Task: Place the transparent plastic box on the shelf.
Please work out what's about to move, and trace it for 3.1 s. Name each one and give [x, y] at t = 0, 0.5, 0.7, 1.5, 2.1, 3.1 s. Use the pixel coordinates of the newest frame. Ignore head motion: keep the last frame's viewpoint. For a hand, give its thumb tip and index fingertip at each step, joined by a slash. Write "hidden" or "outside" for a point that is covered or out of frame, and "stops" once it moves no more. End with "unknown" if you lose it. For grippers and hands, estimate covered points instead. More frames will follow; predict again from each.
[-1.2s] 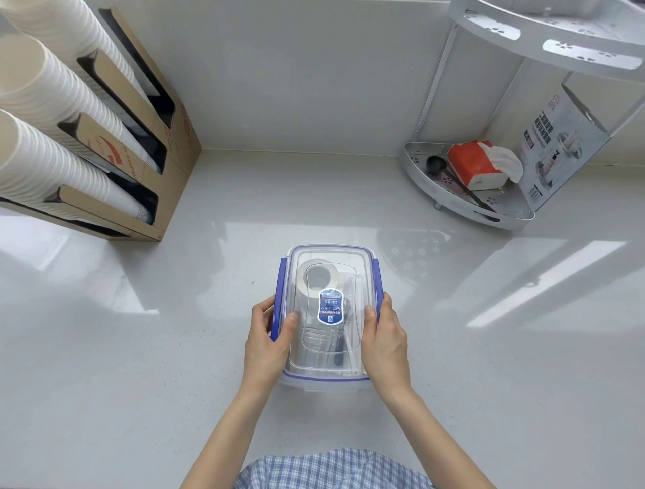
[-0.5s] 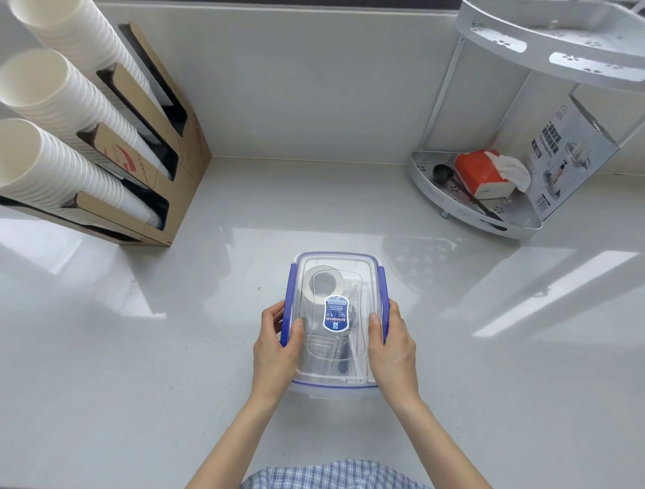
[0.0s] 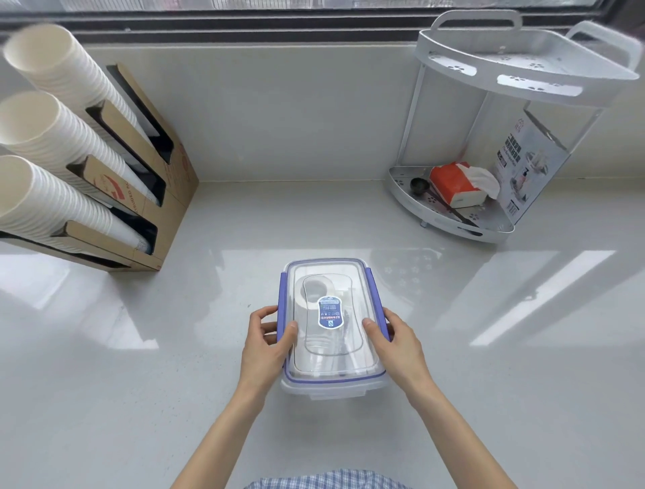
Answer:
transparent plastic box with blue-latched lid: [332, 325] [370, 231] [406, 168] outside outside [524, 32]
left hand: [296, 319]/[280, 304] [330, 220]/[306, 205] [361, 153]/[329, 135] outside outside [525, 28]/[502, 39]
right hand: [364, 318]/[368, 308] [411, 219]/[424, 204] [455, 149]/[464, 137] outside outside outside

